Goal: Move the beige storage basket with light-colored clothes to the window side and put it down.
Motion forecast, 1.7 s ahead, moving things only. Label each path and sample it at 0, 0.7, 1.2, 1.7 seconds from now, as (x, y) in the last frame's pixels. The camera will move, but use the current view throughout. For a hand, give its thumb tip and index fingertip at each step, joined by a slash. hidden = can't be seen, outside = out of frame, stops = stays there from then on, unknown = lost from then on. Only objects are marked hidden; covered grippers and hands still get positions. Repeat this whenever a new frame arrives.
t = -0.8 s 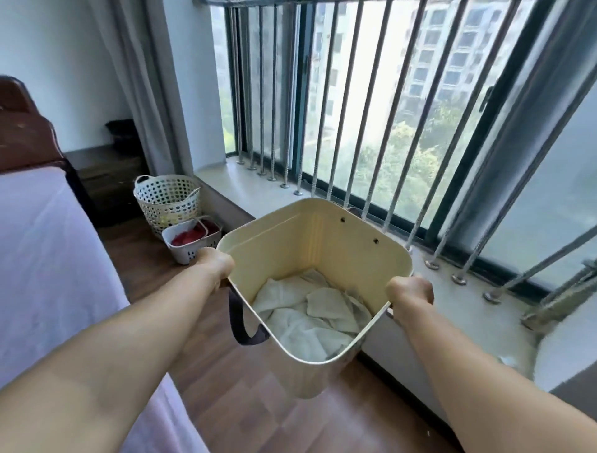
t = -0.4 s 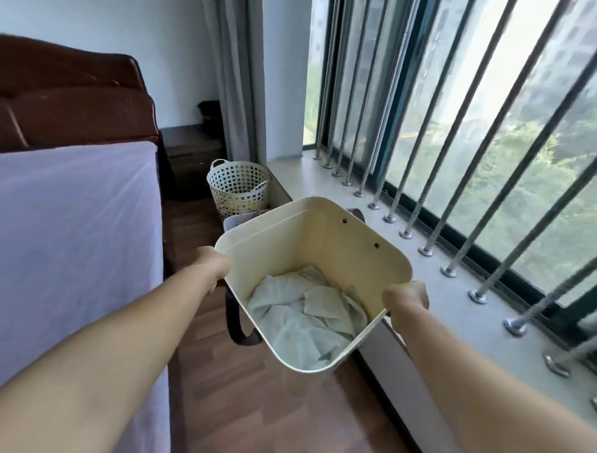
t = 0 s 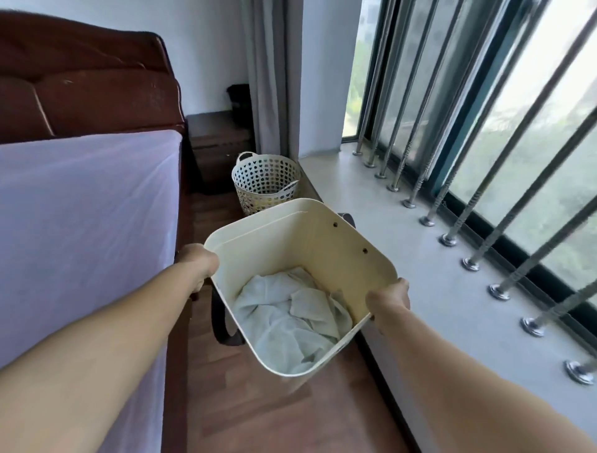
beige storage basket with light-colored clothes: (298, 290) (295, 224) (293, 249) (296, 265)
left hand: (204, 264)/(207, 261) (241, 205)/(240, 205) (252, 238)/(249, 234) (262, 259)/(262, 256)
right hand: (377, 296)/(398, 282) (347, 231)/(345, 231) (335, 259)/(330, 256) (330, 277)/(328, 274)

